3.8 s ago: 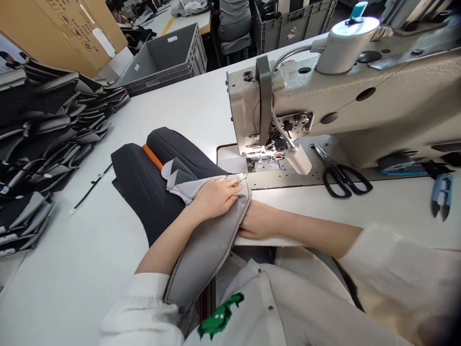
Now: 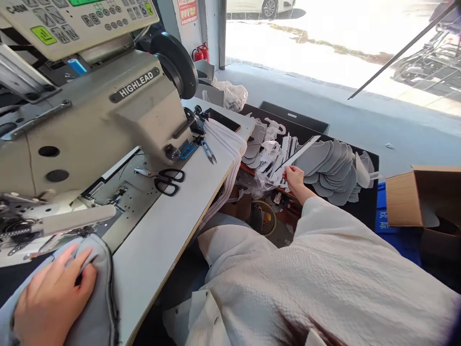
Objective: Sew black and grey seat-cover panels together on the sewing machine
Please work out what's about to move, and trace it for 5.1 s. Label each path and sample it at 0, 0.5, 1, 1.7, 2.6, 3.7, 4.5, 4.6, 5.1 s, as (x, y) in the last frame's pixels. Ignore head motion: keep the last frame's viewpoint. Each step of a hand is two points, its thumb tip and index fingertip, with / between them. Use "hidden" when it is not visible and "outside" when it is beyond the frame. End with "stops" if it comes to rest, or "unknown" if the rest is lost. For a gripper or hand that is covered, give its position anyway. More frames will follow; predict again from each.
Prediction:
white notched strip with black edge: (295, 159) (117, 315) outside (122, 333) (144, 296) (58, 323) (81, 304) (80, 305) (114, 279)
right hand: (280, 164)/(279, 168) outside (109, 264)/(95, 262) (110, 247)/(106, 245) (119, 241)/(120, 243) (111, 267)/(115, 266) outside outside (128, 330)/(134, 334)

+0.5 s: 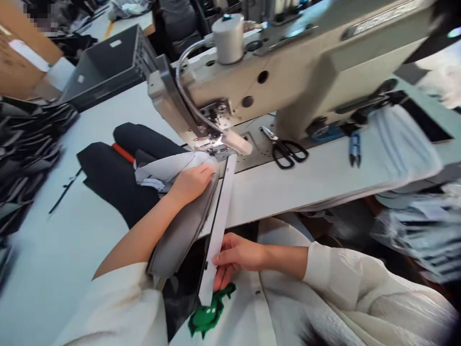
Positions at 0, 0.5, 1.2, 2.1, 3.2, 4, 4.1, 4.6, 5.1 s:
large black seat cover with orange stripe: (158, 192) (155, 187) (159, 183) (160, 180) (159, 180) (151, 176) (151, 176) (160, 191) (162, 186)
white notched strip with black edge: (218, 229) (179, 240) (207, 238) (225, 230) (187, 200) (195, 199) (194, 200) (214, 202) (220, 186)
left hand: (209, 176)/(214, 171) (199, 177)/(207, 167) (207, 172)/(209, 162) (211, 171)/(212, 158) (207, 165)/(210, 157) (200, 190)/(210, 177) (200, 190)/(210, 177) (211, 192)/(215, 176) (219, 190)/(220, 174)
right hand: (214, 263)/(210, 271) (218, 190)/(211, 182) (220, 180)/(217, 176) (226, 179)/(224, 181) (218, 194)/(218, 194) (181, 238)/(178, 239) (180, 240)/(179, 243) (210, 240)/(209, 244) (223, 227)/(220, 218)

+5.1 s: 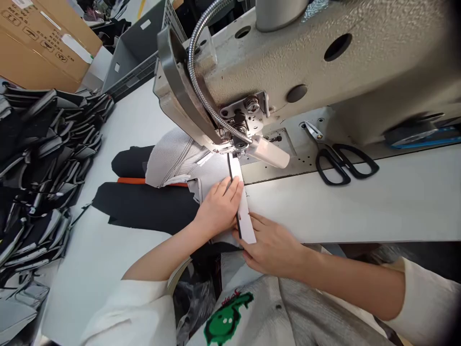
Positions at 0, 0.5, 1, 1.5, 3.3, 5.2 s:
large black seat cover with orange stripe: (176, 192) (176, 177) (169, 167) (164, 151) hidden (134, 255)
white notched strip with black edge: (241, 197) (235, 179) (233, 167) (233, 161) hidden hidden
left hand: (239, 202)/(241, 182) (235, 201)/(238, 185) (235, 183)/(237, 175) (227, 165)/(231, 165) unknown
right hand: (240, 246)/(237, 234) (243, 220)/(237, 215) (249, 199)/(237, 191) (249, 181)/(235, 172) unknown

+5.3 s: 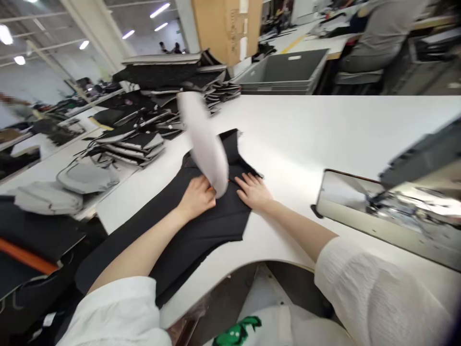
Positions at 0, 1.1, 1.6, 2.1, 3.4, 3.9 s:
large black seat cover with orange stripe: (184, 226) hidden (186, 200) stops
curved black panel with red stitching and grey backing: (204, 142) hidden (339, 245) (359, 246) (447, 257) (457, 258)
small grey curved panel: hidden hidden outside (403, 328) (346, 248) (354, 245)

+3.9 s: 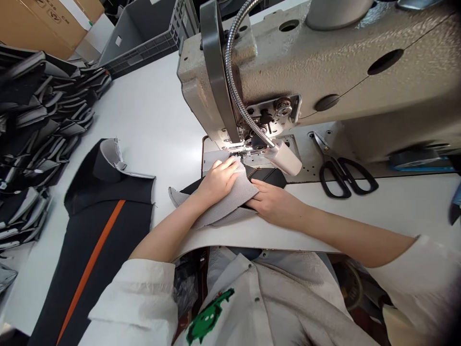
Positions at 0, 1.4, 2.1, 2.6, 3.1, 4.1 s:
curved black panel with red stitching and grey backing: (256, 179) (257, 177) (257, 175) (192, 166) (189, 134) (190, 102)
small grey curved panel: (223, 198) (227, 198) (226, 194) (220, 181) (204, 173) (200, 147)
left hand: (237, 173)/(239, 164) (235, 172)/(238, 166) (235, 166)/(239, 164) (247, 192)/(247, 175) (232, 174)/(242, 167) (232, 156)/(237, 157)
right hand: (252, 202)/(241, 204) (251, 216)/(242, 208) (244, 208)/(241, 204) unknown

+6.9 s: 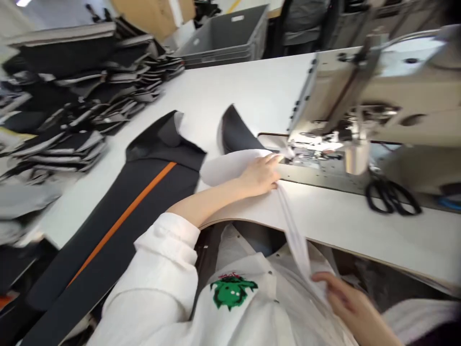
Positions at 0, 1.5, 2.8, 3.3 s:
curved black panel with red stitching and grey backing: (239, 136) (236, 154) (239, 152) (240, 152)
small grey curved panel: (234, 166) (262, 195) stops
white tape with blue lines: (295, 235) (290, 220) stops
left hand: (278, 185)/(274, 185) (274, 180)/(276, 165) (274, 177)/(277, 168) (275, 177)/(277, 170)
right hand: (328, 290)/(314, 284) (282, 197)/(283, 170) (288, 186)/(287, 176) (284, 190)/(279, 170)

